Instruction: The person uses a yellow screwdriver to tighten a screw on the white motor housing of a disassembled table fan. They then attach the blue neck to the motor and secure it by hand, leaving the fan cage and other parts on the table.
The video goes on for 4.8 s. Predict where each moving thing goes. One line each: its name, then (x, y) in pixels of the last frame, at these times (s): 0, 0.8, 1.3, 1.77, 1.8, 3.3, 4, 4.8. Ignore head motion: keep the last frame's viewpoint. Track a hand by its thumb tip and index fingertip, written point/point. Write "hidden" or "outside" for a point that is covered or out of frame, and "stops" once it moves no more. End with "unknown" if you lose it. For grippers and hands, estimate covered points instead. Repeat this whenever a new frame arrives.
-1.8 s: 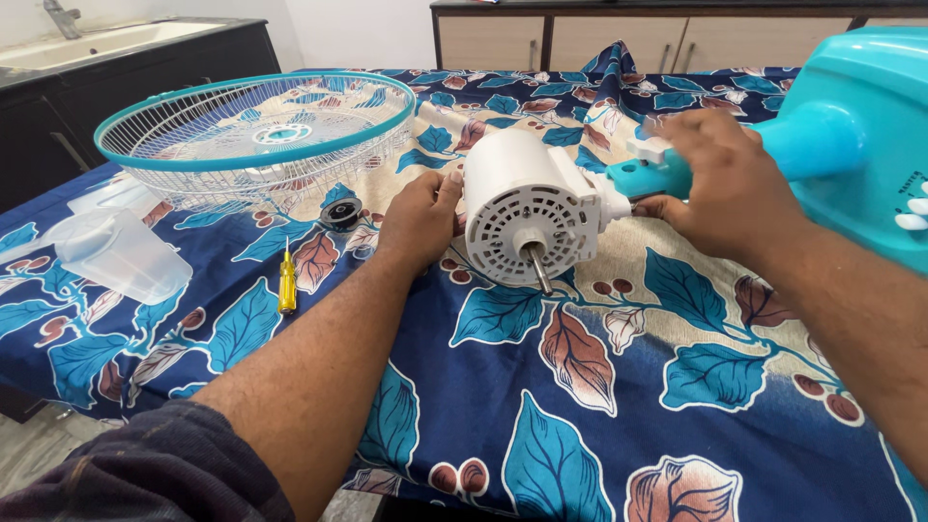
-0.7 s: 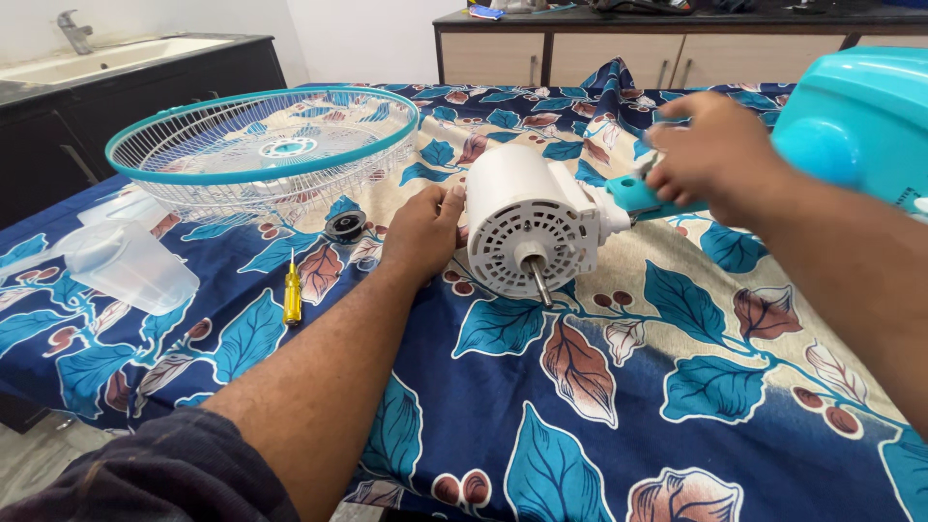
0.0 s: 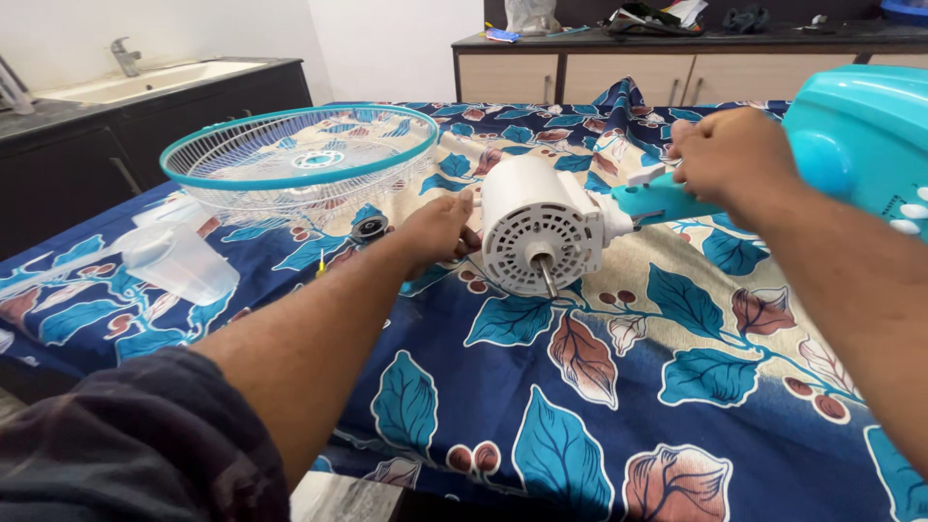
white wing knob bolt: (664, 165) (639, 164) (641, 165) (652, 167) (651, 166) (653, 171) (665, 170) (655, 167)
left hand: (470, 190)/(477, 219) (562, 267)/(514, 193) (554, 271)/(513, 194) stops
right hand: (670, 135)/(673, 152) (660, 236)/(650, 144) (651, 234)/(656, 147) (643, 217)/(683, 194) (645, 217)/(686, 206) (655, 197)/(712, 214) (687, 164)/(686, 142) (639, 193)/(668, 136)

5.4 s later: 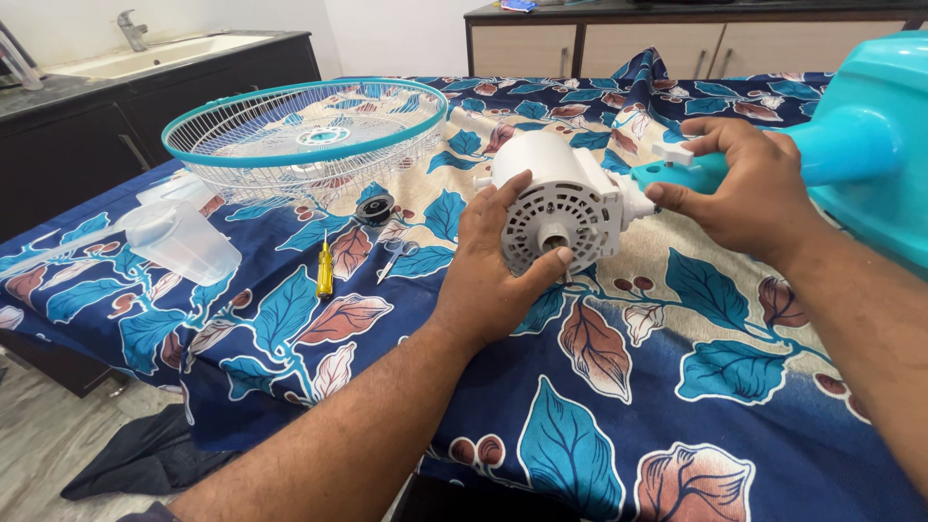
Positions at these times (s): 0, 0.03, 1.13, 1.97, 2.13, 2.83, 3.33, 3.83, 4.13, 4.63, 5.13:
right hand: (652, 199)/(691, 137) (653, 199)/(691, 135) (654, 216)/(664, 169) (678, 174)/(716, 141) (676, 169)/(691, 117) (697, 145)/(685, 143) (667, 168)/(667, 142) (740, 156)/(739, 129) (737, 149)/(741, 122) (725, 142)/(739, 142) (686, 178)/(692, 179)

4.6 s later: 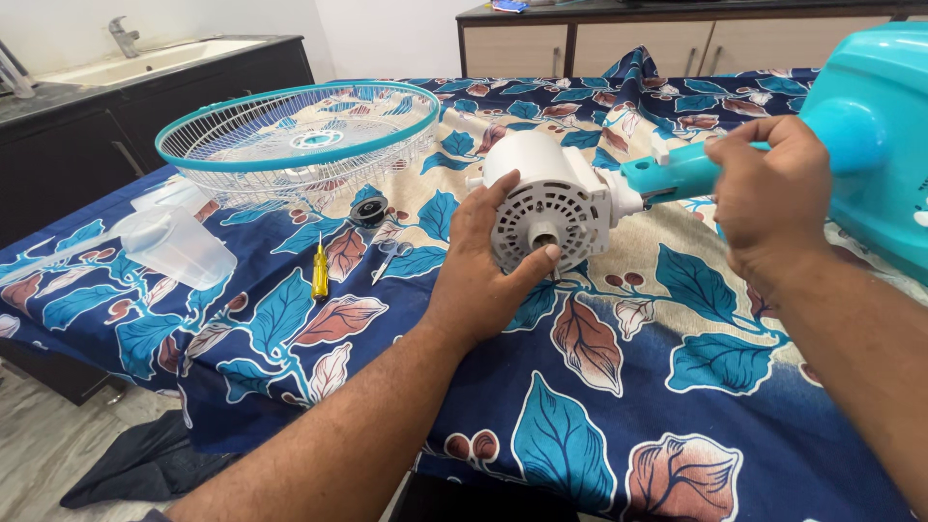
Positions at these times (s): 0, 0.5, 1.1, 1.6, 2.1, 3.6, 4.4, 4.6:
yellow screwdriver: (319, 268) (319, 268) (319, 268) (319, 268) (308, 253) (342, 251) hidden hidden
left hand: (551, 258)/(512, 177) (552, 257)/(513, 176) (510, 250)/(472, 194) (409, 252)/(403, 230) (323, 257)/(307, 239) (360, 252)/(353, 235) (380, 263)/(372, 260) (383, 263)/(374, 259)
right hand: (714, 140)/(727, 139) (676, 176)/(683, 177) (620, 249)/(636, 244) (591, 285)/(630, 264) (593, 282)/(628, 263) (600, 263)/(615, 261) (549, 285)/(539, 254) (564, 215)/(553, 209)

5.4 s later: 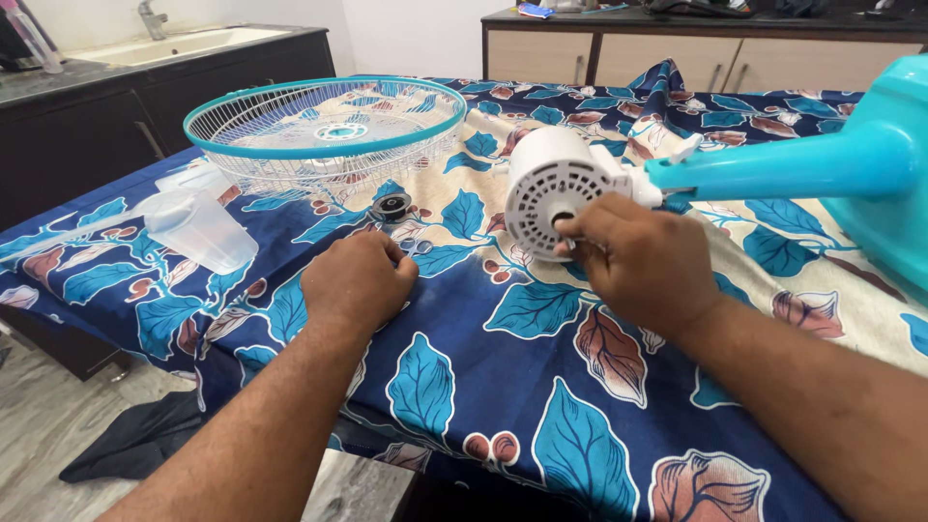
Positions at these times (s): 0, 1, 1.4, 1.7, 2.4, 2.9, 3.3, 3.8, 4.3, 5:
teal table fan body with white motor: (729, 171) (727, 173) (744, 171) (732, 174) (736, 173) (742, 135) (688, 119) (727, 120) (787, 153) (813, 172)
left hand: (405, 264)/(398, 262) (364, 189)/(363, 195) (525, 212)/(490, 216) (525, 220)/(508, 238) (541, 223)/(573, 240) (528, 162)/(529, 179) (508, 159)/(513, 178) (538, 166)/(539, 181) (610, 200)/(615, 220) (619, 220)/(627, 241)
right hand: (567, 241)/(566, 231) (603, 269)/(619, 177) (615, 282)/(624, 179) (912, 189)/outside outside (907, 236)/outside (731, 300)/(851, 161) (829, 250)/outside outside outside

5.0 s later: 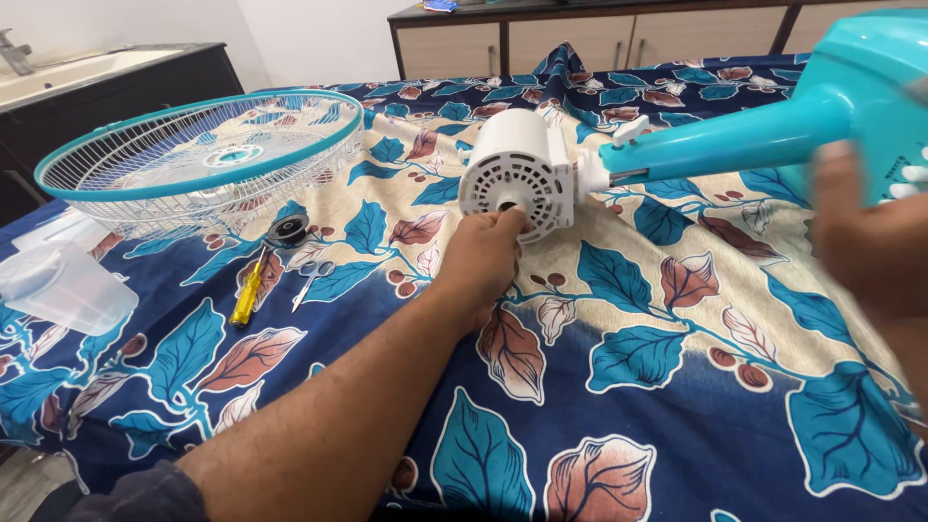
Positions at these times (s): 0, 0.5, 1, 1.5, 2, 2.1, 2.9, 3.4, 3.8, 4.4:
right hand: (808, 176)/(842, 153) (614, 150)/(656, 122) (646, 132)/(626, 126) (637, 132)/(631, 122) (615, 137)/(674, 114) (620, 133)/(666, 118) (631, 134)/(671, 126) (633, 124)/(676, 108) (660, 129)/(683, 115) (633, 132)/(644, 125)

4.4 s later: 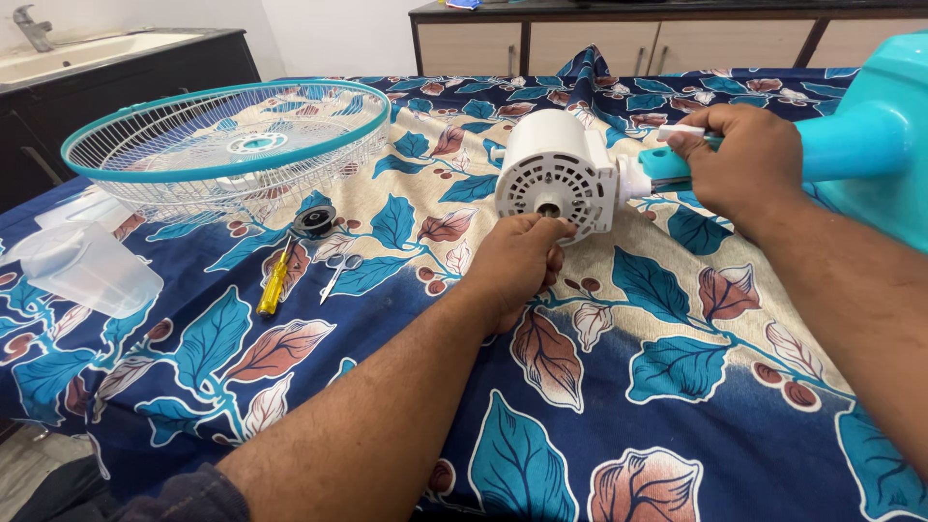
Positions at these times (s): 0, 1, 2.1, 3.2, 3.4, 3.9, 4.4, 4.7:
teal table fan body with white motor: (719, 158) (719, 160) (728, 156) (720, 129) (722, 126) (714, 129) (723, 121) (730, 125)
white wing knob bolt: (680, 135) (747, 40) hidden (759, 189) (746, 176) (699, 94) (655, 110) (659, 104)
left hand: (563, 227)/(575, 241) (554, 227)/(569, 237) (643, 157)/(660, 208) (619, 138)/(646, 134) (623, 142)/(646, 143) (624, 144)/(644, 149) (622, 142)/(647, 141) (619, 143)/(645, 141)
right hand: (671, 137)/(682, 130) (737, 50)/(731, 51) (789, 103)/(751, 154) (784, 101)/(756, 149) (777, 132)/(739, 169) (689, 102)/(717, 88) (649, 128)/(659, 113) (645, 120)/(663, 114)

